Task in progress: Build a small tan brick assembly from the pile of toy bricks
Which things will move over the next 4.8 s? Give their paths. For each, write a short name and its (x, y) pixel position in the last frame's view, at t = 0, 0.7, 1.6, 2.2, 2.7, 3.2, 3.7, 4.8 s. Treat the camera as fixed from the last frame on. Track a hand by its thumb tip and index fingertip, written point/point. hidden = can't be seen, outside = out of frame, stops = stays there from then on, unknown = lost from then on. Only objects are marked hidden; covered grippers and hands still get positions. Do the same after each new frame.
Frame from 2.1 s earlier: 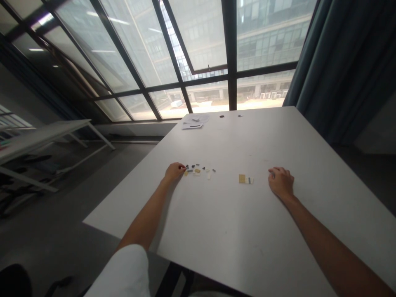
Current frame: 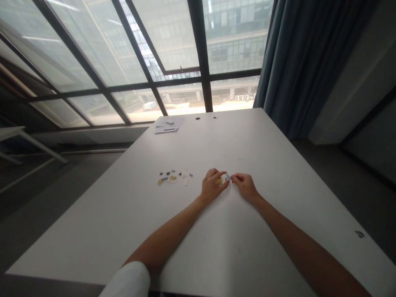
left hand: (228, 180)/(226, 173) (225, 186)/(228, 177) (226, 185)/(228, 179) (226, 185)/(228, 179) (226, 184)/(229, 180) stops

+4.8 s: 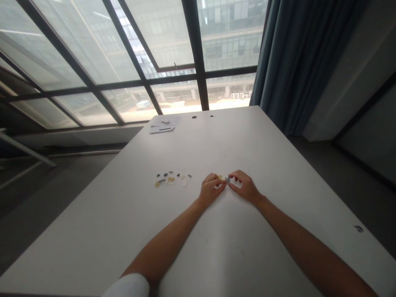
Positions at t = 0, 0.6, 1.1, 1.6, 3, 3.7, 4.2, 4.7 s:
left hand: (226, 183)/(227, 183) (226, 184)/(226, 182) (225, 184)/(226, 182) (222, 181)/(224, 180) (216, 175)/(218, 177) stops
right hand: (231, 183)/(229, 178) (231, 183)/(228, 178) (230, 183)/(228, 178) (234, 177)/(234, 171) (233, 183)/(234, 179) stops

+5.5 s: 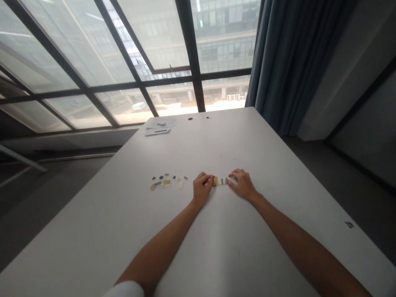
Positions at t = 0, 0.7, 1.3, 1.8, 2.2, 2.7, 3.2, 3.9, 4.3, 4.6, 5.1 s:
small tan brick: (153, 187) (153, 187) (153, 187) (153, 187) (153, 187) (153, 187) (151, 190) (149, 193) (156, 194) (182, 188) (206, 197)
left hand: (213, 177)/(214, 178) (232, 204)/(236, 202) (232, 202)/(235, 201) (232, 203)/(236, 202) (233, 204)/(235, 203) (185, 178)/(188, 177) (151, 194)/(155, 190) (152, 196)/(158, 190) (157, 195)/(158, 194) (183, 191)/(184, 188) (205, 202)/(207, 193)
right hand: (229, 179)/(229, 177) (242, 173)/(241, 169) stops

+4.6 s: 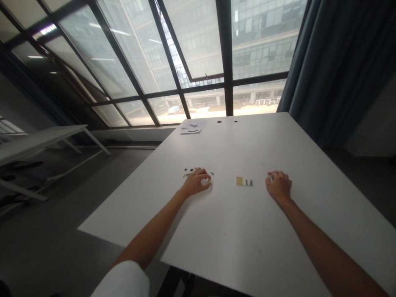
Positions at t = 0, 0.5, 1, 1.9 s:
small tan brick: (209, 181) (229, 193) (239, 188) (245, 186)
left hand: (209, 183)/(211, 181) (228, 197)/(231, 190) (235, 192)/(237, 187) (244, 190)/(244, 185)
right hand: (269, 177)/(269, 174) (268, 176)/(266, 174) (259, 179)/(257, 175) (248, 189)/(246, 186)

